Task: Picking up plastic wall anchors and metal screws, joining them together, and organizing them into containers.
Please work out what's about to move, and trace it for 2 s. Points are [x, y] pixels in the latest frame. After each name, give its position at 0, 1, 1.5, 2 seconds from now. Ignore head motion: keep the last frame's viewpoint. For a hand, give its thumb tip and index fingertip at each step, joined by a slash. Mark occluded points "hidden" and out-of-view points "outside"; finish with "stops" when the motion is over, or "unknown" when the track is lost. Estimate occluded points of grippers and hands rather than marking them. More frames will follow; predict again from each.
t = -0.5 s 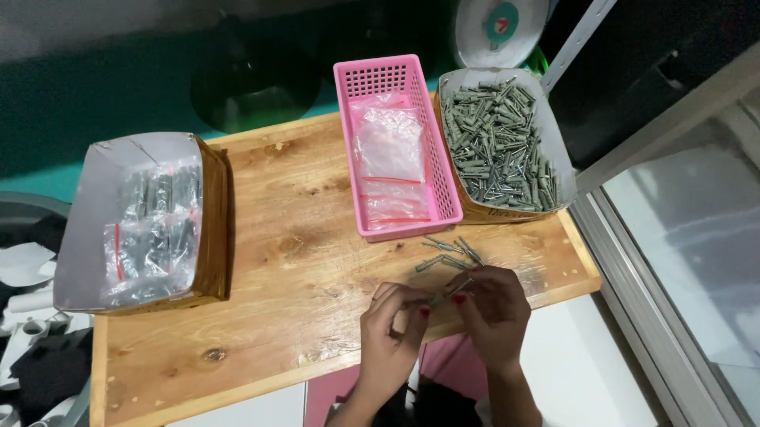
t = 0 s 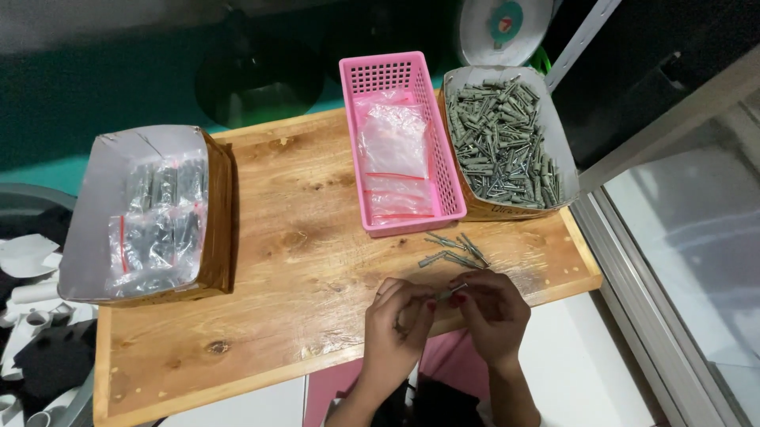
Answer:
grey plastic wall anchor: [444, 294] [415, 286] [399, 322] [396, 320]
left hand: [429, 302]/[438, 299] [415, 293]/[414, 282] [427, 309]/[437, 293] [426, 311]/[434, 300]
right hand: [461, 293]/[466, 280] [459, 316]/[439, 290] [429, 326]/[429, 293] [430, 328]/[443, 289]

